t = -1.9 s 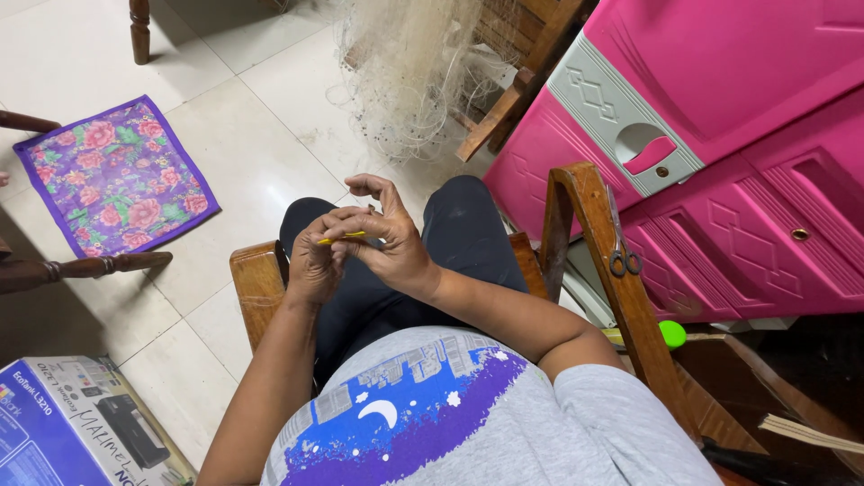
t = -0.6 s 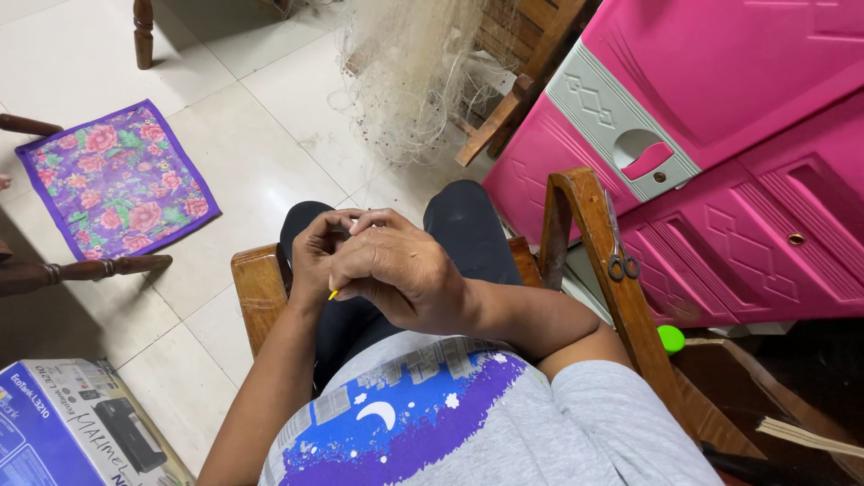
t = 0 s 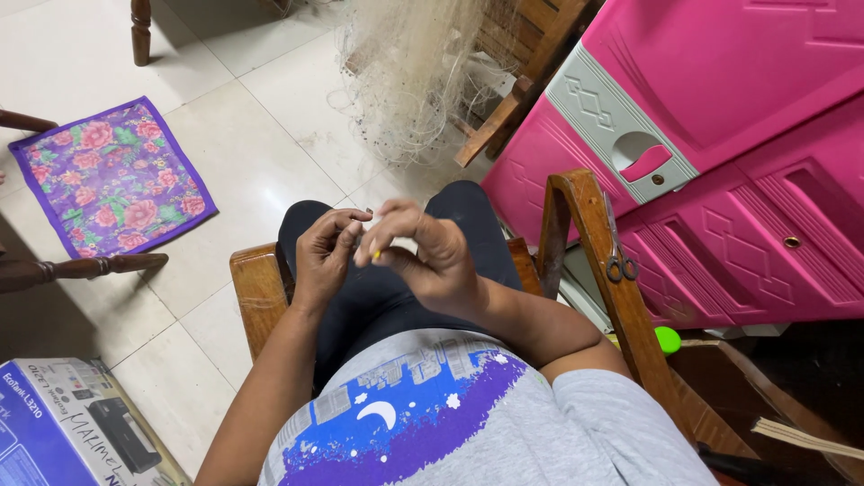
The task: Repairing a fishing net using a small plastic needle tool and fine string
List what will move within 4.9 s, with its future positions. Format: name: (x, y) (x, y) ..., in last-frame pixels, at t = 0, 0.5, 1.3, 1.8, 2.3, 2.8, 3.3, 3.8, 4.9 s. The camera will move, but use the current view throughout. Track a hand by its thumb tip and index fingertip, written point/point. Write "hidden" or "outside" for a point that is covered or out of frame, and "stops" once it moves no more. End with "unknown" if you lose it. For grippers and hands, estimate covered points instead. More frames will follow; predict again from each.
yellow plastic netting needle: (377, 254) (412, 226) (410, 218) (414, 219) (361, 234) (340, 310) (415, 260) (420, 211) (388, 177)
left hand: (357, 219)/(362, 236) (353, 222)/(370, 233) (341, 217)/(355, 223) (340, 218)/(362, 225) (357, 228)/(375, 237) (354, 219)/(377, 231) (316, 205)/(323, 221) (334, 212)/(341, 223) (394, 221)/(404, 225)
right hand: (370, 256)/(370, 255) (379, 229)/(375, 224) (382, 218)/(379, 217) (385, 216)/(382, 218) (363, 231)/(361, 221) (324, 344)/(316, 345) (389, 254)/(383, 250) (430, 211)/(416, 201) (374, 189)/(377, 193)

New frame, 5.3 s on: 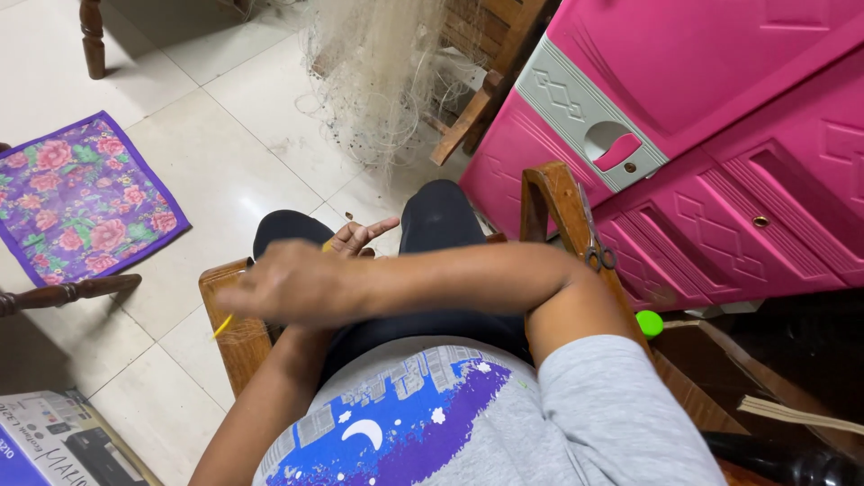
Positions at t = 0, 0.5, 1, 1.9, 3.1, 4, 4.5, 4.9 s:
yellow plastic netting needle: (274, 289) (168, 459) (179, 452) (408, 226) (437, 214) (338, 305) (340, 339) (348, 333)
left hand: (363, 231)/(369, 235) (349, 226)/(366, 244) (365, 238)/(361, 248) (342, 224)/(340, 231) (346, 221)/(343, 230) (366, 231)/(351, 220) (353, 228)/(338, 218) (355, 228)/(352, 232)
right hand: (242, 291)/(228, 299) (179, 450)/(166, 457) (195, 440)/(178, 441) (383, 223)/(386, 220) (446, 215)/(431, 215) (318, 290)/(304, 245) (322, 319)/(299, 282) (323, 315)/(300, 279)

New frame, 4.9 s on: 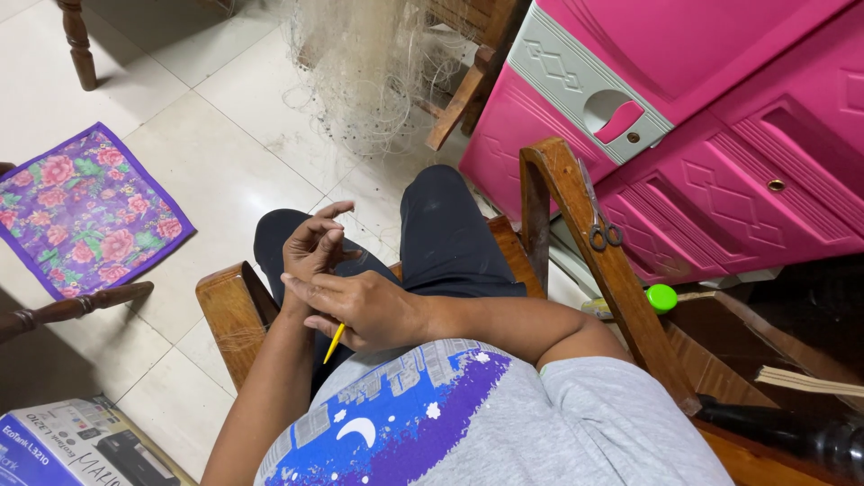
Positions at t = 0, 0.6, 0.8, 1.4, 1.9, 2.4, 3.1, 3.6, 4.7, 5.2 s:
yellow plastic netting needle: (336, 337) (351, 337) (358, 342) (376, 343) (441, 256) (425, 271) (391, 224) (365, 218) (330, 253) (394, 227)
left hand: (339, 228)/(337, 232) (362, 241)/(353, 213) (356, 240)/(349, 210) (345, 243)/(344, 211) (329, 259)/(321, 221) (345, 230)/(339, 225) (315, 216)/(320, 218) (319, 217)/(322, 219) (325, 219)/(327, 223) (324, 218)/(329, 220)
right hand: (309, 321)/(282, 286) (313, 321)/(293, 293) (317, 328)/(293, 299) (330, 333)/(306, 314) (396, 246)/(381, 245) (370, 257)/(356, 257) (368, 220)/(367, 220) (362, 212)/(359, 216) (329, 254)/(326, 254) (385, 237)/(379, 218)

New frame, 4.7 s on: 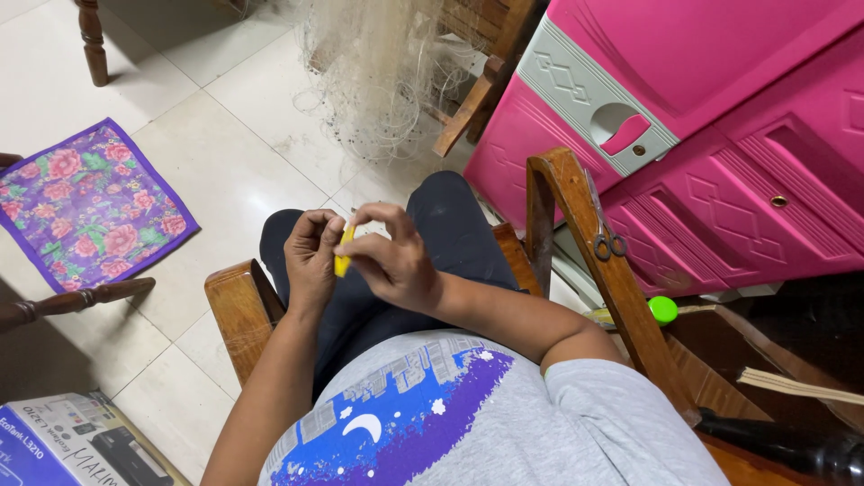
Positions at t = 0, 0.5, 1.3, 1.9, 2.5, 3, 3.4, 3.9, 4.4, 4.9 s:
yellow plastic netting needle: (344, 251) (405, 228) (367, 295) (379, 215) (393, 217) (347, 253) (403, 195) (393, 262) (377, 266) (366, 272)
left hand: (336, 218)/(337, 223) (335, 217)/(339, 219) (348, 220)/(350, 226) (338, 216)/(339, 222) (342, 222)/(343, 225) (353, 227)/(354, 230) (350, 224)/(350, 226) (342, 221)/(337, 209) (284, 212)/(280, 203) (237, 223)/(237, 204)
right hand: (343, 252)/(340, 251) (397, 238)/(391, 219) (355, 293)/(356, 290) (392, 227)/(370, 204) (369, 223)/(367, 219) (345, 254)/(337, 249) (413, 197)/(394, 180) (386, 270)/(371, 267) (355, 268)/(352, 267) (337, 280)/(327, 282)

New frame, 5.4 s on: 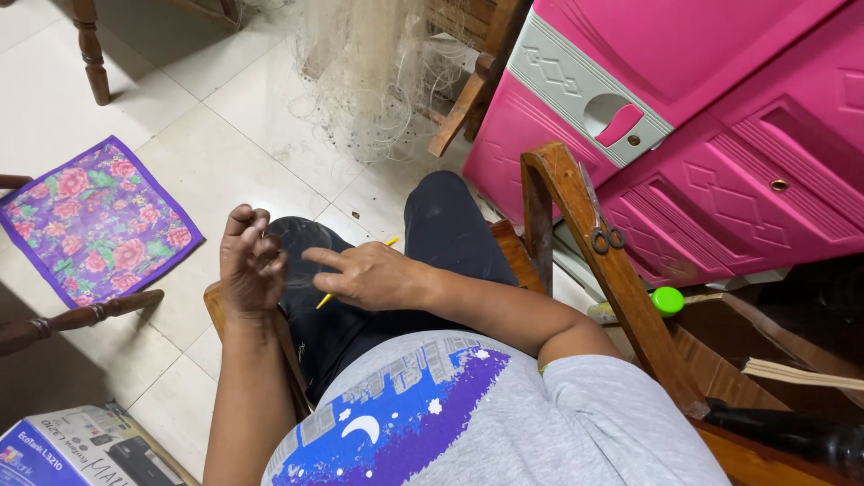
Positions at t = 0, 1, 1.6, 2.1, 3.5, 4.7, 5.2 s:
yellow plastic netting needle: (358, 273) (419, 266) (416, 264) (371, 209) (243, 275) (241, 160) (227, 124)
translucent white fishing net: (362, 81) (355, 83) (355, 84) (352, 80) (334, 81) (332, 30) (336, 39)
left hand: (254, 230)/(248, 212) (283, 227)/(283, 231) (247, 232)/(253, 236) (249, 234)/(253, 236) (229, 218)/(240, 221) (241, 220)/(246, 226) (236, 227)/(243, 210)
right hand: (330, 289)/(326, 286) (395, 279)/(391, 275) (391, 273)/(389, 273) (367, 216)/(341, 199) (235, 279)/(233, 274) (256, 181)/(268, 178) (205, 158)/(220, 172)

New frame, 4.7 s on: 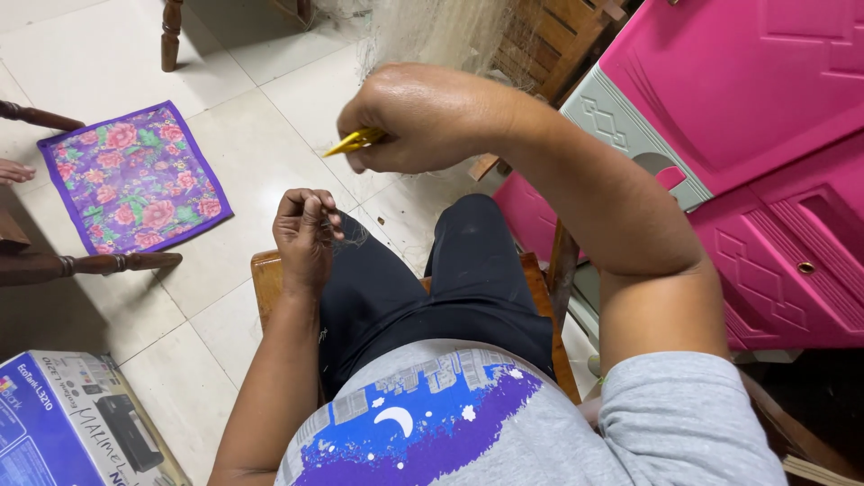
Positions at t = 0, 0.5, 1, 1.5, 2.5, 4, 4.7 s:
yellow plastic netting needle: (356, 140) (353, 108) (345, 118) (325, 149) (390, 174) (401, 211) (384, 220)
translucent white fishing net: (439, 47) (438, 56) (436, 67) (436, 77) (436, 90) stops
left hand: (314, 198)/(315, 204) (306, 203)/(314, 189) (326, 202)/(323, 203) (327, 197)/(328, 199) (332, 201)/(336, 205) (353, 214)/(358, 218) (364, 218)/(369, 213)
right hand: (364, 161)/(373, 161) (326, 132)/(335, 147) (319, 139)/(311, 148) (297, 167)/(277, 173) (373, 178)/(360, 184) (387, 205)/(393, 204) (362, 218)/(355, 211)

